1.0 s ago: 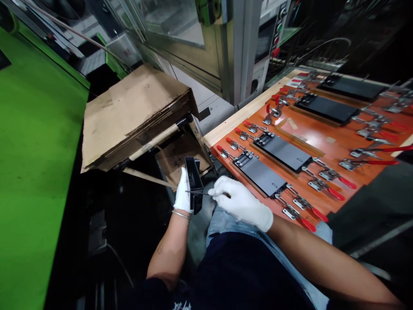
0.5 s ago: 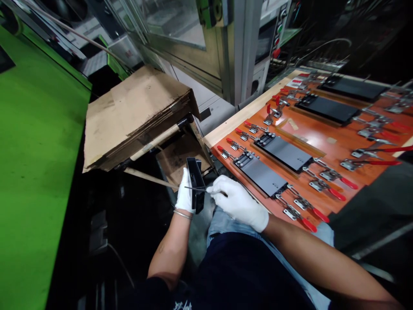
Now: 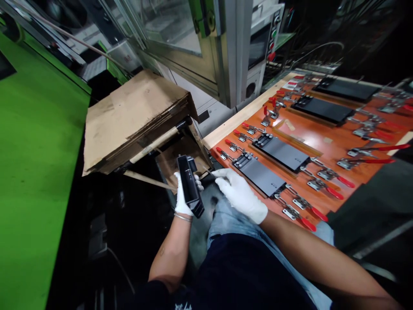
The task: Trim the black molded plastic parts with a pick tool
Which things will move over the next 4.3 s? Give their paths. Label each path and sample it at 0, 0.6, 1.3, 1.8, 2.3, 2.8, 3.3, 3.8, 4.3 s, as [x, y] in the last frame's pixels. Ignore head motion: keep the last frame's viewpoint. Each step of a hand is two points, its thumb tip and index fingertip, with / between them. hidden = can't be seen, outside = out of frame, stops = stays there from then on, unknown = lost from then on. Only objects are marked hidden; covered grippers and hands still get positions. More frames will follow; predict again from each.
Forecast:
black molded plastic housing: [190, 184] [200, 192] [193, 186] [195, 189] [195, 189] [193, 189] [195, 190] stops
thin metal pick tool: [208, 174] [200, 170] [194, 169] [200, 168] [199, 167] [194, 175] [196, 167] [195, 168] [191, 173]
left hand: [177, 170]/[194, 173] [189, 181]/[197, 184] [187, 179]/[193, 180] [189, 183]/[192, 180] [189, 183]/[199, 183] [188, 181]/[192, 183] [186, 181]/[194, 178] [185, 181]/[193, 176] [186, 183]/[198, 187]
right hand: [217, 179]/[212, 175] [203, 177]/[202, 184] [195, 180]/[193, 185] [204, 173]/[200, 178] [200, 177]/[197, 183] [197, 184]/[193, 191] [203, 176]/[204, 174] [201, 176]/[201, 177] [198, 178]/[195, 186]

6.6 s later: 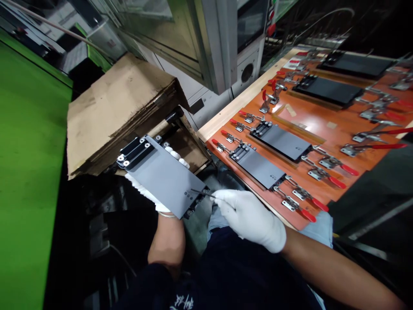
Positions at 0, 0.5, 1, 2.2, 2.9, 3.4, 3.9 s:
black molded plastic housing: hidden hidden [161, 177] [153, 175] [151, 185] [171, 183] [183, 181]
thin metal pick tool: [208, 195] [207, 199] [199, 205] [192, 191] [195, 134] [184, 200] [198, 206]
right hand: [216, 200]/[222, 214] [214, 203]/[215, 216] [209, 208]/[209, 223] [198, 197]/[196, 205] [196, 137]/[194, 140] [204, 197]/[190, 201] [220, 201]/[209, 206]

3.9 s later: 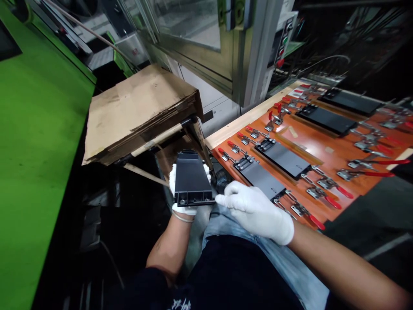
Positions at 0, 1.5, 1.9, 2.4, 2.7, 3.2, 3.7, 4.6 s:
black molded plastic housing: [192, 179] [200, 177] [201, 178] [202, 176] [183, 166] [180, 161] [172, 164] [142, 165]
thin metal pick tool: [206, 201] [206, 196] [206, 197] [203, 199] [222, 181] [234, 182] [226, 179] [205, 164]
left hand: [175, 167]/[198, 162] [183, 164]/[203, 162] [185, 164]/[205, 163] [186, 163]/[206, 164] [158, 157]/[184, 144] [158, 152]/[177, 138] [160, 163]/[169, 140] [136, 171]/[139, 148]
right hand: [228, 199]/[216, 203] [225, 197]/[217, 201] [222, 194]/[218, 202] [216, 197]/[214, 203] [242, 193]/[230, 188] [251, 198]/[242, 188] [247, 198]/[231, 184] [212, 171]/[210, 170]

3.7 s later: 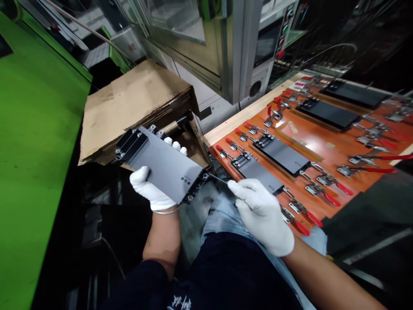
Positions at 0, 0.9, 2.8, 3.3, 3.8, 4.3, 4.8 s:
black molded plastic housing: [162, 165] [135, 166] [153, 166] [157, 167] [160, 167] [163, 166] [164, 162]
thin metal pick tool: [219, 179] [200, 163] [198, 197] [200, 197] [201, 197] [203, 198] [206, 197]
left hand: [149, 165]/[160, 140] [128, 172]/[131, 148] [138, 169]/[150, 149] unknown
right hand: [241, 198]/[224, 185] [206, 170]/[206, 169] [219, 202]/[205, 205] unknown

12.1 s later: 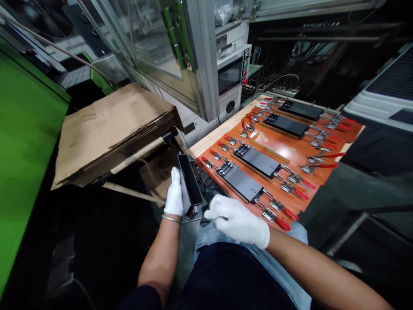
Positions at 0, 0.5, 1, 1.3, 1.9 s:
black molded plastic housing: hidden [185, 192] [209, 201] [200, 189] [187, 169]
thin metal pick tool: [195, 220] [206, 189] [213, 174] [208, 181] [208, 189]
right hand: [212, 215]/[212, 226] [215, 195]/[209, 193] [213, 182]/[212, 186] [211, 192]/[208, 193] [217, 200]/[215, 209]

